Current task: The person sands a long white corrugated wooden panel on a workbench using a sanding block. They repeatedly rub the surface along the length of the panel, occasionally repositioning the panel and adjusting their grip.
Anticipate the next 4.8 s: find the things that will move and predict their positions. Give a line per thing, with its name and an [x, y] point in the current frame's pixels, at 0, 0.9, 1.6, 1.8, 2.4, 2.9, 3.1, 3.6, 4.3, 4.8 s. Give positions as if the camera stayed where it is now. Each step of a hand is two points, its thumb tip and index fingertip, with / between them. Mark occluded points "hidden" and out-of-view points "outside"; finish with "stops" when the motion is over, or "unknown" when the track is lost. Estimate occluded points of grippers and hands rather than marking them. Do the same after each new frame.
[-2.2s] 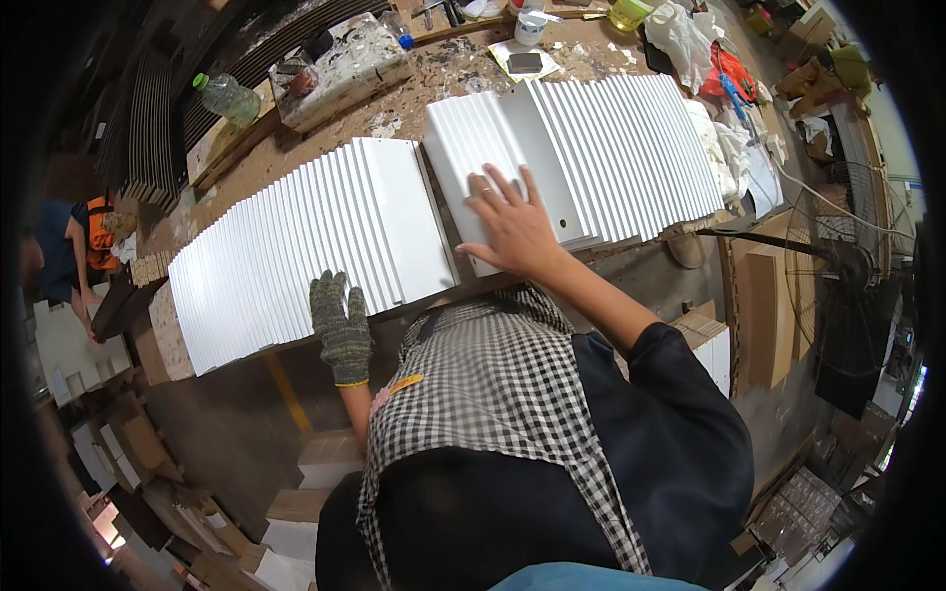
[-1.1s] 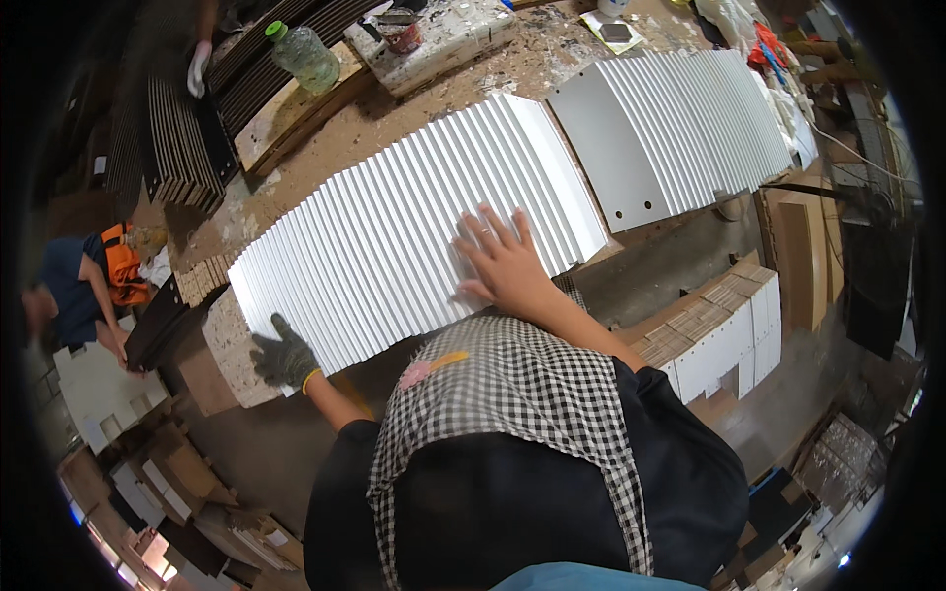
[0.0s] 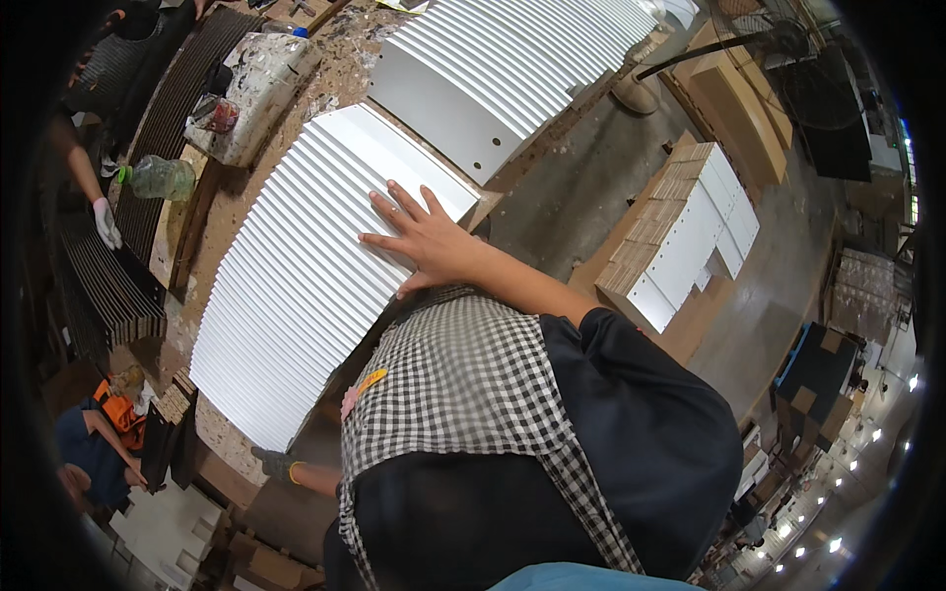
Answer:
row of white wooden panels: [355, 199] [369, 174] [359, 202] [366, 188] [341, 212] [336, 226] [312, 264] [307, 278] [325, 259] [326, 266]
left hand: [258, 396]/[257, 417] [256, 366]/[253, 386] [214, 299]/[202, 290] [220, 276]/[219, 271] [209, 325]/[207, 305] [217, 280]/[214, 254] [234, 276]/[234, 245] [230, 287]/[239, 265] [246, 228]/[256, 212] [255, 213]/[270, 199]
right hand: [404, 294]/[365, 236] [423, 239]/[409, 198] [492, 296]/[492, 274] [494, 323]/[494, 303] [413, 410]/[408, 396] [340, 394]/[360, 364] [317, 376]/[362, 352] [317, 388]/[360, 366] [351, 348]/[387, 326] [370, 324]/[388, 301]

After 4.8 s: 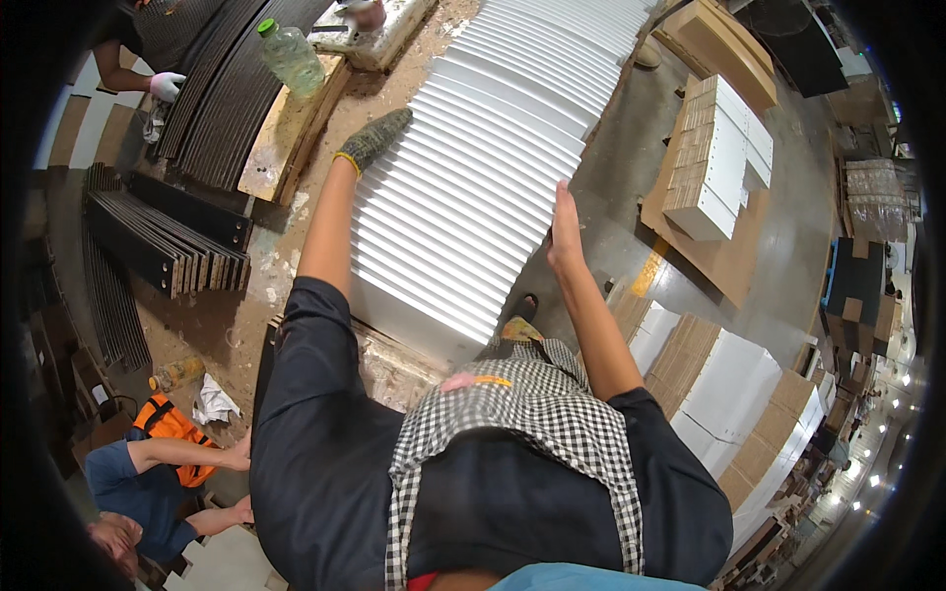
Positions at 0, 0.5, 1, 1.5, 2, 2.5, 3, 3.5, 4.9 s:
row of white wooden panels: [488, 155] [481, 172] [477, 162] [517, 109] [527, 88] [532, 87] [512, 108] [531, 76] [545, 20]
left hand: [393, 121]/[403, 114] [383, 144]/[389, 138] [379, 138]/[394, 115] [440, 69]/[446, 57] [444, 43]/[445, 35] [453, 31]/[448, 39] [456, 21]/[450, 28] [464, 23]/[460, 31] outside
right hand: [562, 183]/[553, 185] [526, 245]/[548, 242] [574, 202]/[582, 191] [581, 114]/[601, 117] [600, 121]/[607, 125] [597, 108]/[597, 117] [635, 85]/[627, 89] [597, 91]/[598, 98] [606, 21]/[615, 41]

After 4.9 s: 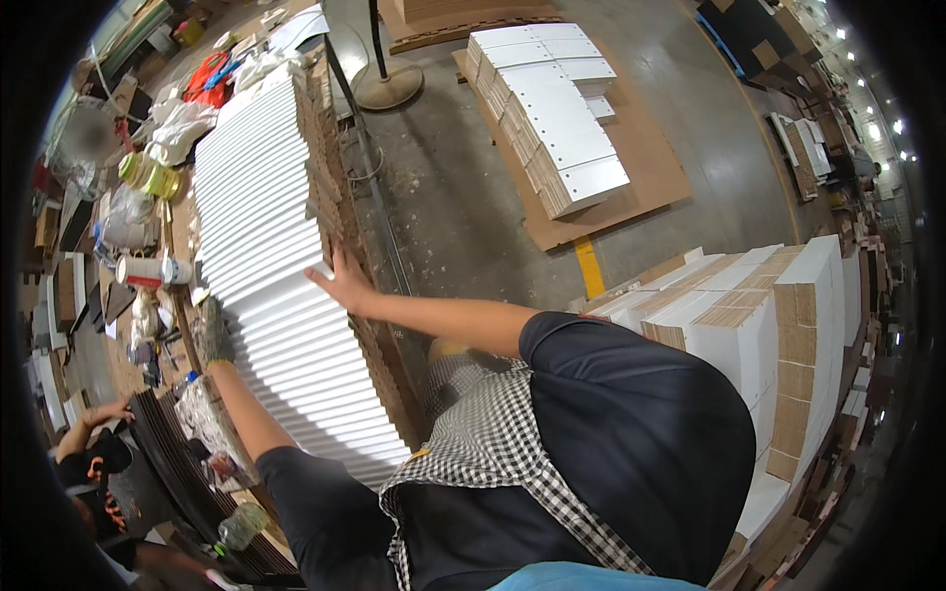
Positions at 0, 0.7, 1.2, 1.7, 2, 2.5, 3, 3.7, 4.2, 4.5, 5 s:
row of white wooden panels: [281, 295] [302, 280] [298, 242] [272, 243] [268, 228] [292, 258] [297, 233] [299, 218] [296, 222] stops
left hand: [212, 300]/[226, 311] [225, 253]/[231, 251] [231, 237]/[228, 216] [209, 203]/[202, 186] [208, 188]/[201, 173] [217, 217]/[219, 200] [224, 211]/[228, 197] [224, 171]/[238, 176] [222, 184]/[233, 186] [218, 190]/[231, 193] [224, 206]/[228, 185]
right hand: [302, 271]/[337, 234] [316, 210]/[335, 195] [324, 156]/[330, 150] [298, 181]/[331, 176] [297, 135]/[320, 137] [307, 124]/[341, 120] [305, 137]/[329, 119] [323, 115]/[348, 106] [325, 105]/[335, 114] [324, 107]/[332, 111] [335, 104]/[342, 111]

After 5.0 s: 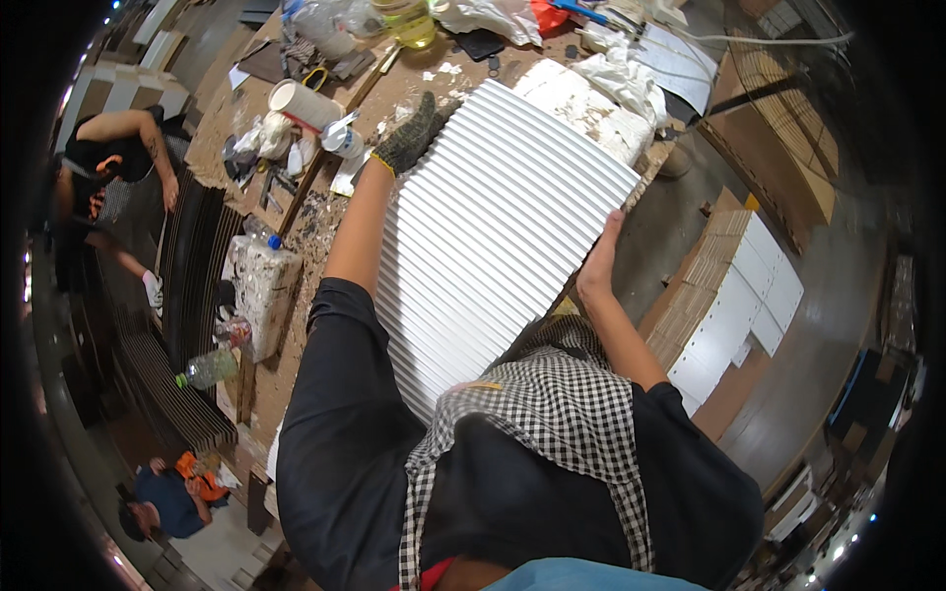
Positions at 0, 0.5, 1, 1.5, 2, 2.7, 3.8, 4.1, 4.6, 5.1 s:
row of white wooden panels: [473, 259] [466, 266] [473, 261] [452, 292] [432, 312] hidden [408, 311] [405, 315] [395, 357] [387, 366]
right hand: [615, 215]/[610, 202] [600, 226]/[604, 215] [617, 218]/[605, 200] [565, 257]/[578, 249] [528, 302]/[543, 286] [477, 377]/[472, 376] [457, 408]/[456, 397] [437, 434]/[439, 419] [429, 427]/[426, 420] [407, 465]/[412, 458]

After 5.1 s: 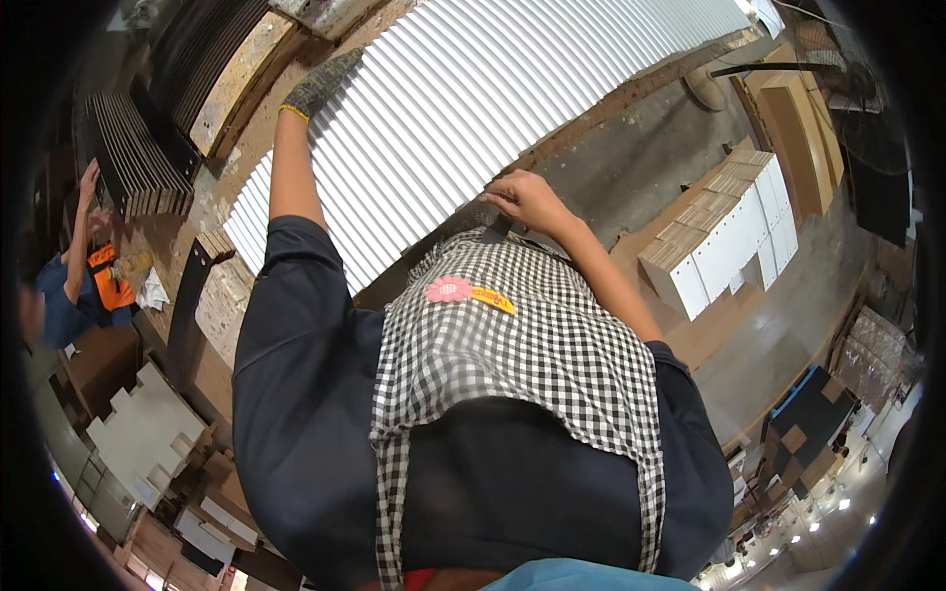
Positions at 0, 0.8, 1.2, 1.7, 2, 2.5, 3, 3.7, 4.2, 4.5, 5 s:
row of white wooden panels: [458, 111] [440, 125] [432, 142] [443, 112] [479, 80] [486, 55] [555, 26] stops
left hand: [349, 54]/[343, 41] [330, 66]/[323, 48] [304, 91]/[298, 70] [292, 109]/[282, 87] [329, 114]/[304, 86] [557, 167]/[547, 94] [539, 159]/[524, 98] [564, 160]/[531, 122] outside outside outside
right hand: [481, 205]/[485, 201] [440, 247]/[436, 242] [387, 282]/[385, 276] [394, 289]/[383, 283] [429, 268]/[425, 266] [591, 162]/[580, 164] [605, 22]/[609, 0] outside outside outside outside

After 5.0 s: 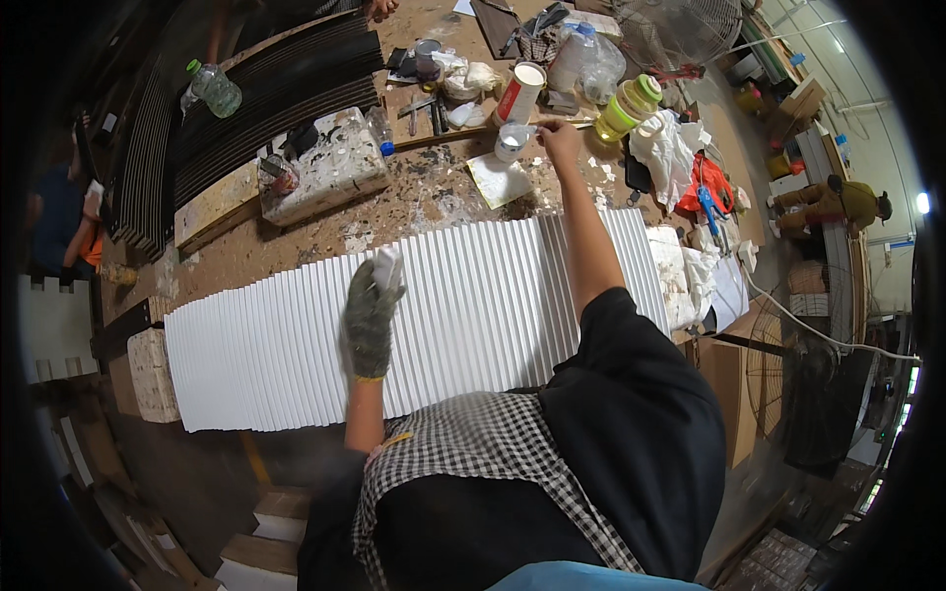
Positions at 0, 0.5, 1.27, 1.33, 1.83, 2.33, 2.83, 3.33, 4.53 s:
small grey sanding block: [387, 267] [391, 278] [460, 173] [460, 170] [481, 155] [485, 162] [472, 166] [470, 174] [470, 190]
white flat spatula stick: [528, 130] [526, 133] [545, 148] [546, 148] [511, 154] [510, 150] [493, 175] [519, 166] [511, 173]
left hand: [395, 286]/[381, 256] [391, 297]/[379, 272] [454, 195]/[442, 161] [459, 190]/[446, 155] [483, 173]/[460, 139] [477, 180]/[456, 141] [471, 188]/[448, 148] [468, 195]/[449, 154] [466, 211]/[447, 164]
right hand: [546, 128]/[548, 123] [531, 132]/[529, 133] [561, 149]/[559, 152] [565, 152]/[563, 154] [535, 163]/[532, 158] [533, 162]/[532, 161] [522, 179]/[520, 179] [536, 181]/[534, 180] [539, 186]/[537, 184]

